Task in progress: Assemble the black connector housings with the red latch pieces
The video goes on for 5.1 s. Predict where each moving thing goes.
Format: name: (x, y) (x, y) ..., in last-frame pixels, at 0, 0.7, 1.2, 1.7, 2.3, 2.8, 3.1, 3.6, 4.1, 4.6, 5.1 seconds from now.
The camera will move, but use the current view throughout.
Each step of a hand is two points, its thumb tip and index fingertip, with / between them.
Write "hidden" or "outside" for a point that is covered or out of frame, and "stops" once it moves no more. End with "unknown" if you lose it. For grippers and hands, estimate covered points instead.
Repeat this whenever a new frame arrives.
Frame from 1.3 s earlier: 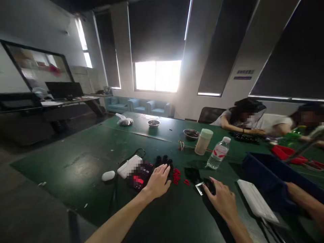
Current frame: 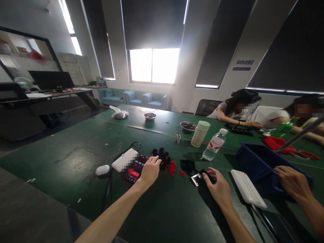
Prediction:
black connector housing: hidden (162, 164) (166, 173) (168, 175) (164, 174) (164, 180) (164, 180) (167, 182) (170, 183) stops
black rectangular frame plate: (197, 180) (197, 181) (194, 177) (194, 176) (191, 181) (191, 181) (190, 181) (191, 178) (178, 181) (175, 186) (175, 185)
left hand: (157, 165)/(162, 161) (158, 166)/(162, 159) (167, 178)/(172, 166) (171, 181)/(175, 166) (167, 181)/(169, 166) (167, 190)/(170, 178) (167, 188)/(168, 180) (171, 189)/(171, 179) (170, 190)/(173, 181) (172, 194)/(174, 183) (172, 194)/(174, 183)
right hand: (204, 173)/(207, 168) (198, 186)/(192, 172) (196, 181)/(192, 173) (196, 180)/(193, 172) (192, 184)/(191, 176) (197, 188)/(193, 177) (196, 187)/(193, 178) (193, 182)/(192, 175) (183, 188)/(181, 177) (180, 192)/(176, 180) (180, 192)/(176, 180)

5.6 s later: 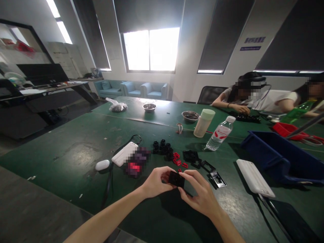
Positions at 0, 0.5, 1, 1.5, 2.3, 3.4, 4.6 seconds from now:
black rectangular frame plate: (178, 180) (178, 179) (176, 174) (177, 178) (179, 179) (178, 176) (175, 173)
left hand: (176, 188)/(178, 176) (176, 177)/(178, 175) (173, 170)/(176, 171) (176, 176)/(180, 172) (177, 177)/(181, 173) (175, 173)/(178, 170) (171, 167)/(174, 165)
right hand: (183, 186)/(179, 174) (183, 185)/(179, 173) (188, 172)/(199, 187) (183, 175)/(174, 169) (185, 174)/(174, 172) (182, 173)/(175, 168) (179, 181)/(177, 170)

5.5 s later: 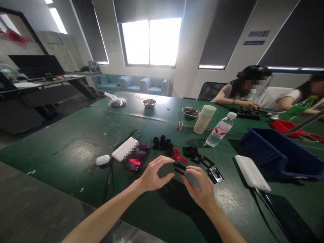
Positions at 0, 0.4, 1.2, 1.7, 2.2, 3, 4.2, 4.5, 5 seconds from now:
left hand: (173, 174)/(175, 162) (173, 174)/(175, 166) (174, 177)/(176, 168) (174, 178)/(175, 169) (174, 178)/(174, 170) stops

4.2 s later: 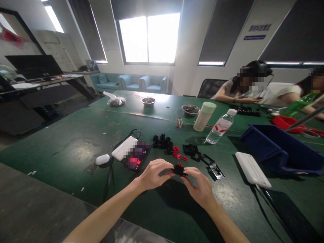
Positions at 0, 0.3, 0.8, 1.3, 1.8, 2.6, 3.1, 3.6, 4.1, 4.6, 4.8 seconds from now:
left hand: (174, 175)/(175, 170) (174, 175)/(175, 169) (174, 175)/(175, 170) (174, 175)/(175, 170) (173, 174)/(175, 171) (172, 173)/(174, 174) (173, 177)/(176, 171) (177, 182)/(178, 169) (173, 174)/(175, 163) stops
right hand: (183, 176)/(183, 173) (183, 176)/(183, 172) (183, 176)/(183, 172) (183, 176)/(183, 172) (184, 176)/(183, 174) (184, 176)/(186, 163) (182, 176)/(182, 168) (181, 178)/(180, 169) (190, 168)/(185, 161) (182, 166)/(179, 165) (183, 166)/(180, 165)

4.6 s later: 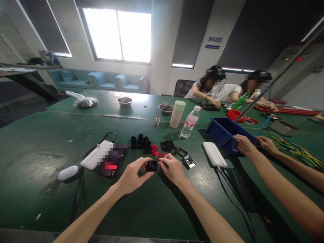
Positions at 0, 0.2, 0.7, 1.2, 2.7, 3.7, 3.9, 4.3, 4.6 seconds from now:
small red latch piece: (159, 161) (159, 161) (160, 160) (164, 159) (164, 159) (159, 162) (157, 163) (154, 166) (154, 166)
right hand: (160, 162)/(158, 161) (161, 162)/(159, 162) (163, 161)/(161, 161) (165, 158)/(164, 157) (164, 158)/(163, 158) (163, 165)/(160, 163) (161, 167)/(158, 165) (159, 169)/(155, 168) (159, 170)/(155, 168)

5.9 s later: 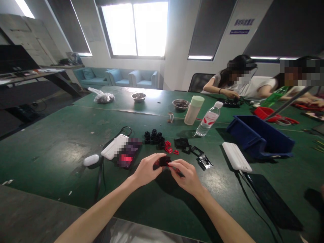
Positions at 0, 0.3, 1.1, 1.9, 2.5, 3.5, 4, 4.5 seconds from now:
left hand: (162, 166)/(166, 155) (162, 167)/(167, 155) (163, 168)/(168, 157) (167, 170)/(168, 158) (166, 171)/(169, 160) (168, 166)/(165, 157) (169, 164)/(167, 159) (165, 168)/(166, 160)
right hand: (173, 167)/(167, 165) (172, 167)/(168, 165) (171, 168)/(167, 165) (172, 168)/(168, 163) (171, 169)/(168, 167) (171, 168)/(171, 155) (170, 171)/(167, 161) (168, 172)/(166, 162)

